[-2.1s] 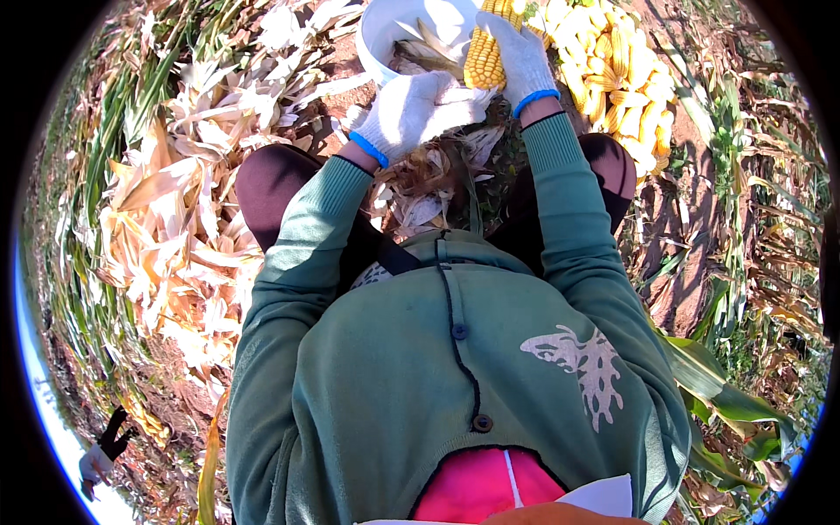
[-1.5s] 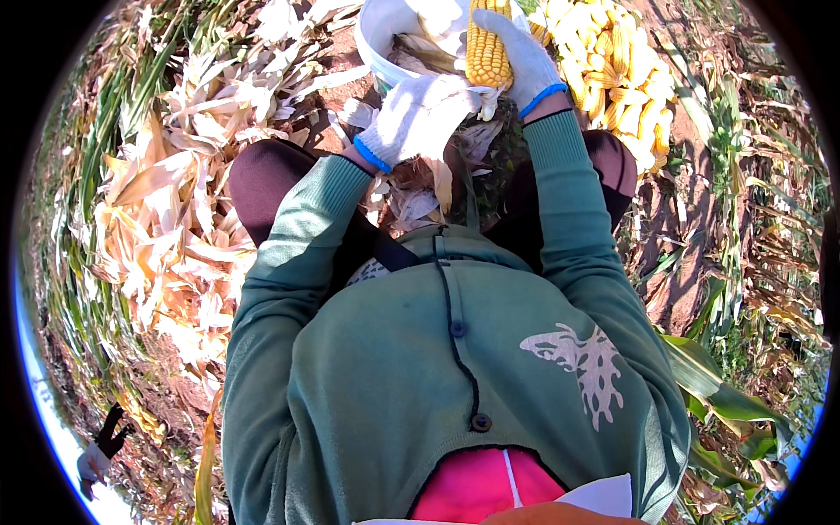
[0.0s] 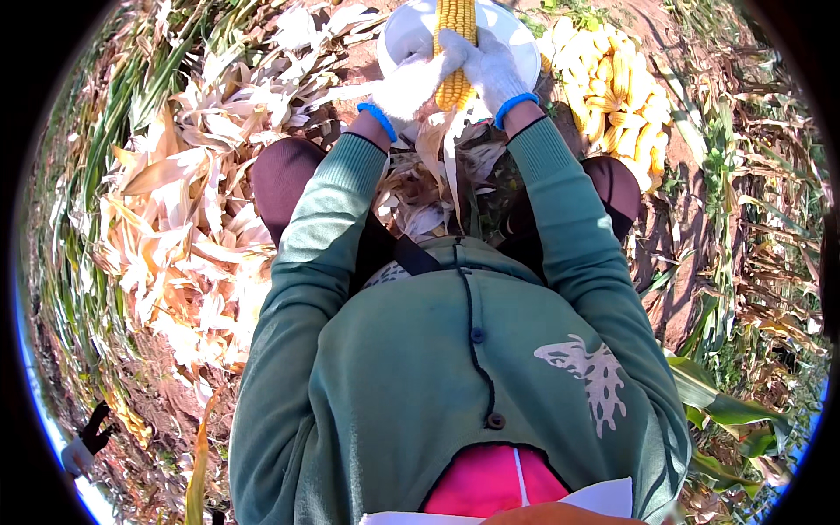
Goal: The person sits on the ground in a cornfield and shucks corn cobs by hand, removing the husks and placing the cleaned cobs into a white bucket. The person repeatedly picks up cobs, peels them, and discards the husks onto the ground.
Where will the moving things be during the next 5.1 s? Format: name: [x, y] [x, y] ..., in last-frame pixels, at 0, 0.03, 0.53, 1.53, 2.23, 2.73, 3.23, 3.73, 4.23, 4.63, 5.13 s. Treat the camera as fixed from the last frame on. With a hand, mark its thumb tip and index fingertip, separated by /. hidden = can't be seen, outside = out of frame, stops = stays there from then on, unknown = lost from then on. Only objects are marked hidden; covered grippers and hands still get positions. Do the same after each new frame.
yellow corn cob: [454, 47] [447, 47] [401, 43] [405, 70] [378, 60] [366, 59] [363, 32] [391, 22] [339, 41] [340, 35] [279, 44]
thin corn husk strips: [444, 139] [444, 139] [465, 139] [458, 132] [451, 117] [427, 104] [469, 126] [481, 152] [575, 122] [372, 77] [493, 126]
left hand: [460, 58]/[459, 64] [453, 55]/[455, 57] [407, 39]/[410, 27] [401, 48]/[407, 30] [337, 26]/[372, 13] [326, 51]/[377, 33] [331, 24]/[371, 9] [426, 59]/[413, 30] [340, 24]/[348, 17] [335, 22]/[352, 15] [261, 41]/[261, 21]
right hand: [444, 41]/[453, 34] [447, 39]/[451, 33] [434, 94]/[421, 97] [413, 132]/[418, 116] [420, 105]/[426, 89] [407, 90]/[405, 63] [469, 34]/[459, 61] [450, 77]/[454, 93] [582, 36]/[571, 51] [383, 93]/[382, 66] [489, 67]/[486, 70]

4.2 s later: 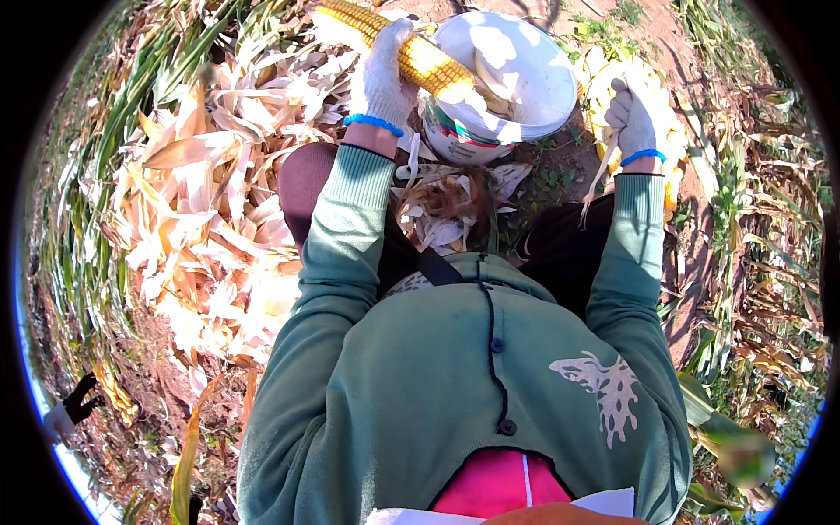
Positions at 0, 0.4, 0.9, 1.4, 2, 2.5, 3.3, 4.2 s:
yellow corn cob: [396, 47] [400, 42] [341, 39] [388, 34] [438, 33] [584, 73] [652, 249] hidden
thin corn husk strips: [606, 157] [426, 89] [532, 152] [403, 156] [403, 156] hidden hidden hidden
left hand: [402, 30]/[407, 24] [397, 28]/[412, 24] [325, 32]/[326, 12] [305, 16]/[299, 7] outside/[450, 1] [488, 21]/[552, 73] [521, 161]/[515, 159] [505, 89]/[542, 133]
right hand: [622, 77]/[611, 89] [435, 106]/[437, 79] [535, 95]/[531, 98] [410, 120]/[415, 117] [510, 101]/[516, 83] [592, 89]/[574, 87] [659, 249]/[652, 245] [584, 140]/[579, 125]

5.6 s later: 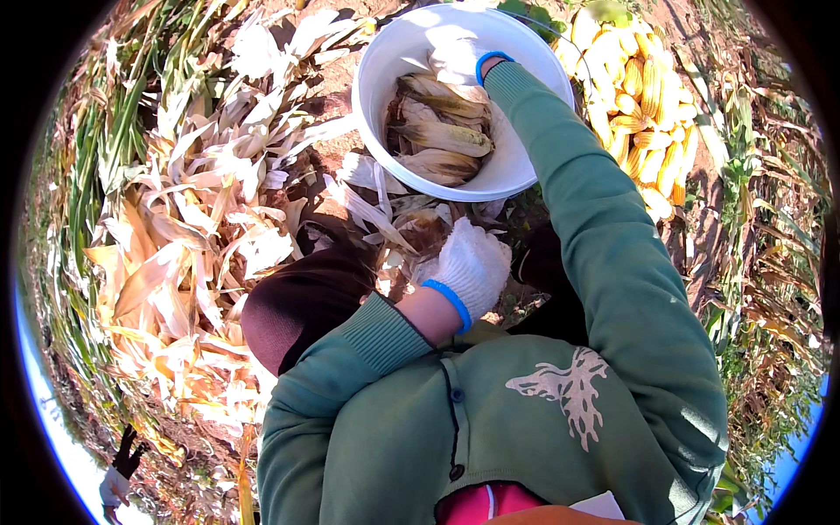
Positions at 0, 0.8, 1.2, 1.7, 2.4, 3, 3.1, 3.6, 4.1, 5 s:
corn ear in pale husk: [446, 94] [422, 103] [485, 79] [568, 68] [511, 192] [498, 172] [494, 170] [522, 170] [528, 168] [515, 134]
left hand: [496, 280]/[486, 258] [491, 264]/[485, 252] [492, 266]/[485, 250] [496, 251]/[489, 226] [498, 266]/[475, 192] [473, 205]/[466, 183] [466, 203]/[457, 183] [416, 179]/[428, 181] [482, 256]/[489, 229] [466, 231]/[473, 226]
right hand: [439, 76]/[434, 62] [417, 94]/[411, 89] [497, 54]/[490, 41] [664, 96]/[688, 73] [555, 166]/[555, 128] [489, 178]/[488, 152] [480, 173]/[480, 150] [551, 144]/[545, 125] [533, 151]/[531, 120] [541, 127]/[518, 121]

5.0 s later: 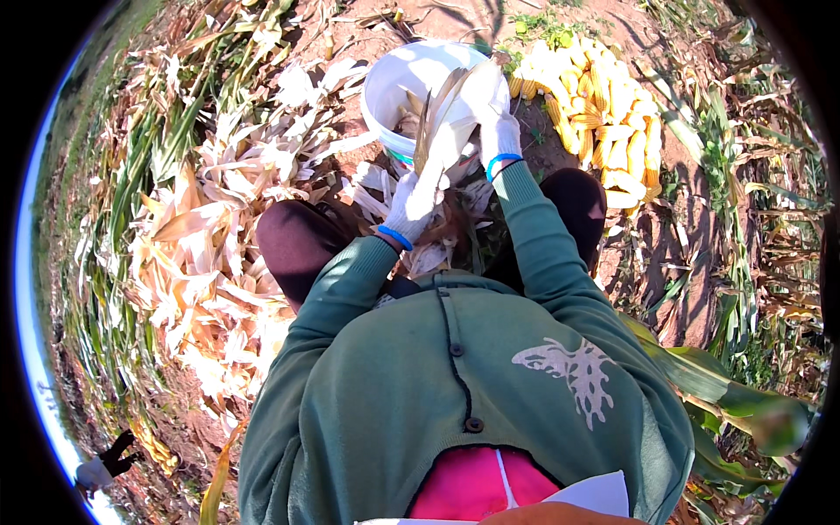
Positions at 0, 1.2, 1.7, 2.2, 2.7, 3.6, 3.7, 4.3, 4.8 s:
corn ear in pale husk: [465, 108] [427, 105] [456, 107] [424, 139] [436, 144] [474, 116] [471, 119] [476, 120] [464, 136]
left hand: [435, 169]/[442, 171] [427, 164]/[421, 158] [435, 165]/[430, 162] [416, 129]/[410, 121] [402, 131]/[408, 129] [451, 170]/[433, 150] [446, 171]/[435, 150] [454, 176]/[444, 162] [456, 202]/[446, 197]
right hand: [487, 107]/[473, 108] [533, 83]/[532, 75] [449, 117]/[446, 107] [424, 164]/[417, 148] [422, 161]/[424, 147] [478, 104]/[466, 99] [479, 103]/[462, 100] [466, 106]/[468, 100] [452, 121]/[448, 130]

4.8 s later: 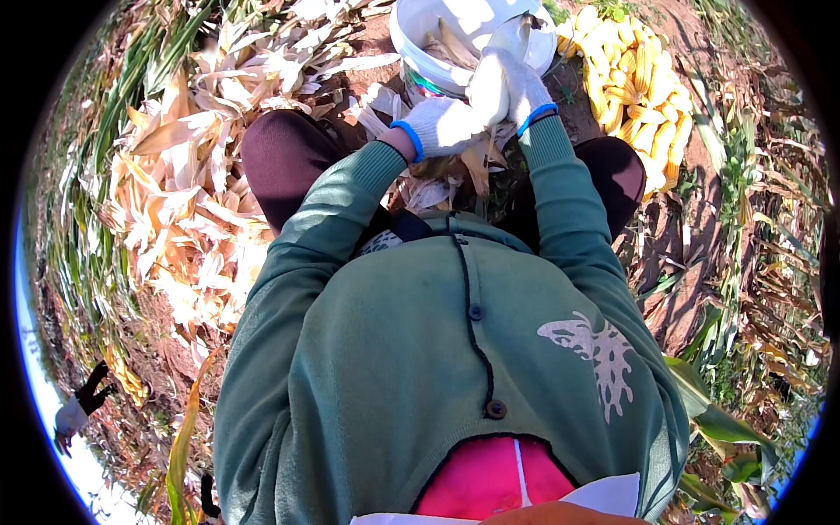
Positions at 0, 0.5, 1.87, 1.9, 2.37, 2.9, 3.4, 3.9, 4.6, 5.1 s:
corn ear in pale husk: [499, 72] [491, 71] [498, 79] [496, 79] [481, 77] [458, 73] [446, 77] [459, 80] [481, 63] [455, 83]
outer corn husk leaves: [472, 151] [459, 125] [101, 198] [101, 198] hidden hidden hidden hidden hidden hidden
pale inner corn husk: hidden hidden hidden hidden hidden hidden hidden [427, 77] [434, 99] [423, 103]
left hand: [477, 139]/[466, 132] [458, 121]/[462, 98] [97, 204]/[89, 213] [99, 185]/[91, 192] [462, 56]/[464, 59] [443, 65]/[455, 55] [433, 42]/[435, 37] [414, 46]/[427, 47] [437, 36]/[435, 41] [425, 39]/[430, 40]
right hand: [489, 54]/[480, 63] [498, 48]/[484, 50] [508, 61]/[485, 58] [506, 59]/[483, 59] [499, 69]/[477, 59] [468, 78]/[472, 65] [450, 93]/[444, 84] [474, 85]/[460, 82] [484, 75]/[469, 79] [458, 96]/[451, 85]

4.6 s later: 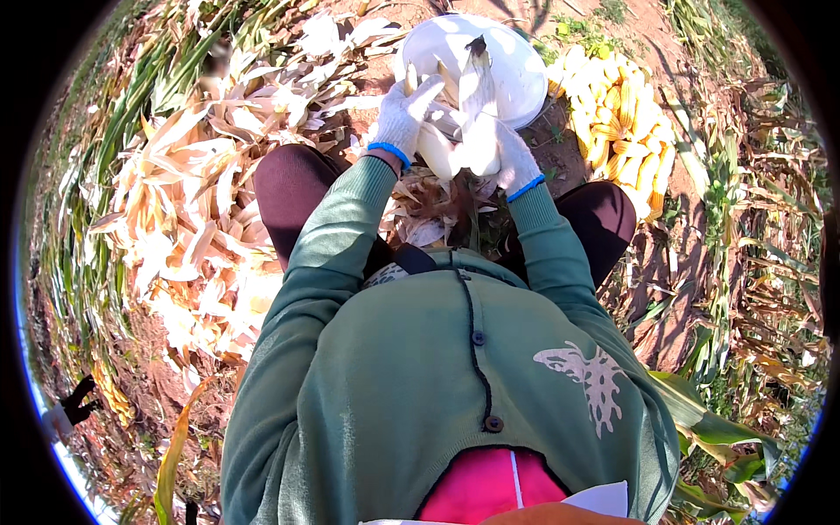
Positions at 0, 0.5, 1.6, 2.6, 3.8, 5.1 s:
corn ear in pale husk: [479, 108] [454, 126] [496, 104] [587, 119] [451, 112] [468, 130]
pale inner corn husk: [436, 142] [425, 145] [440, 138] [449, 126] hidden hidden
left hand: [441, 81]/[438, 85] [429, 84]/[433, 84] [421, 85]/[428, 88] [460, 109]/[454, 106] [385, 83]/[359, 38] [122, 197]/[93, 188]
right hand: [482, 119]/[468, 123] [457, 139]/[450, 128] [497, 105]/[477, 108] [575, 101]/[578, 115] [455, 150]/[459, 140] [482, 131]/[461, 137]

